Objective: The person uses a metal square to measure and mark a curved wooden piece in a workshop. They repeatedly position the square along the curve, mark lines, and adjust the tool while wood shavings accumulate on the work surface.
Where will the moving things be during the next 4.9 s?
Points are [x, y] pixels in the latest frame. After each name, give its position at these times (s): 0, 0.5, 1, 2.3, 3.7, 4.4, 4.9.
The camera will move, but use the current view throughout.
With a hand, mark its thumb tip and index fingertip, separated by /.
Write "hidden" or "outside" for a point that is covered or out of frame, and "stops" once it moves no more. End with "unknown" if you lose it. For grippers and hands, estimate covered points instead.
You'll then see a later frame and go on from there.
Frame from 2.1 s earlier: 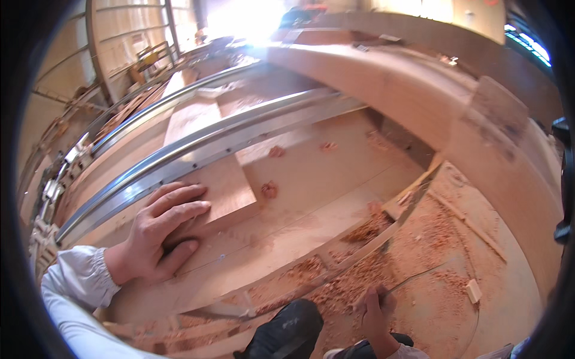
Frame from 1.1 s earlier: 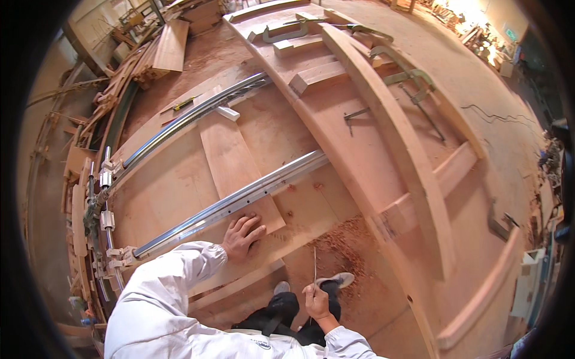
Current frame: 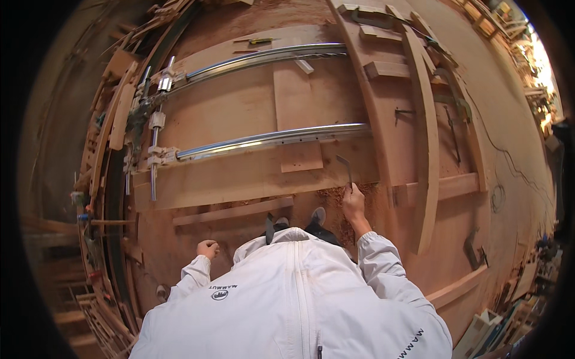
L-shaped metal square: [349, 171] [333, 166] [255, 173] [266, 172] [263, 180] [309, 235] [314, 290]
left hand: [217, 243]/[218, 242] [244, 239]/[243, 236] [221, 247]/[221, 245] [215, 245]/[216, 243] [215, 237]/[216, 236] [242, 213]/[244, 212] [289, 241]/[290, 239]
right hand: [347, 184]/[345, 189] [334, 181]/[335, 188] [258, 180]/[264, 184] [268, 182]/[272, 187] [265, 188]/[269, 191] [304, 248]/[307, 253] [318, 295]/[319, 296]

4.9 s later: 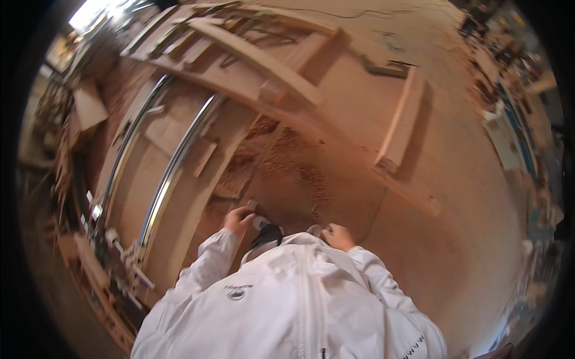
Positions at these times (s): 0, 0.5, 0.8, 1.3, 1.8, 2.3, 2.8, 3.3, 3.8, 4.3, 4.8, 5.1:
L-shaped metal square: [317, 231] [360, 255] [377, 264] [420, 241] [458, 214] [489, 187] [496, 139] [484, 98] [469, 66] [455, 43] [442, 30] [432, 20]
left hand: [253, 216]/[254, 215] [297, 202]/[295, 197] [351, 189]/[352, 182] [404, 192]/[410, 183] [390, 194]/[397, 179] [457, 164]/[460, 156] [494, 132]/[490, 136] [475, 86]/[476, 94] [460, 63]/[462, 68] [449, 39]/[450, 45] [442, 35]/[444, 39] [429, 23]/[431, 29]
right hand: [323, 230]/[327, 231] [363, 256]/[368, 260] [370, 266]/[368, 273] [390, 273]/[386, 278] [435, 264]/[432, 268] [489, 192]/[485, 194] [498, 144]/[497, 145] [491, 106]/[490, 105] [481, 75]/[481, 75] [464, 49]/[463, 49] [452, 35]/[451, 35] [443, 26]/[442, 25]

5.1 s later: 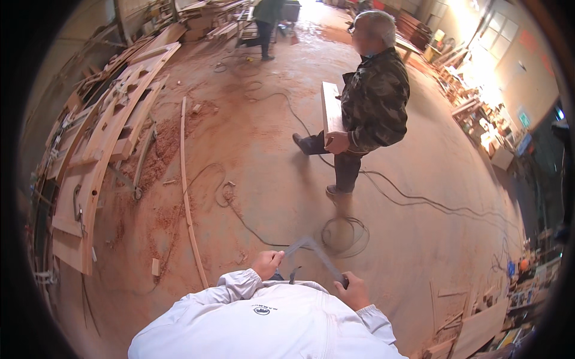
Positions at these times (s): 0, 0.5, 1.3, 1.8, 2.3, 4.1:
L-shaped metal square: [321, 255] [267, 206] [243, 167] [238, 128] [246, 115] [282, 107]
left hand: [282, 253]/[277, 264] [246, 221]/[242, 233] [230, 187]/[230, 203] [219, 143]/[222, 150] [227, 119]/[228, 129] [265, 99]/[258, 103]
right hand: [335, 284]/[341, 279] [314, 235]/[323, 232] [276, 171]/[280, 168] [265, 137]/[272, 136] [267, 125]/[272, 125] [286, 129]/[290, 135]

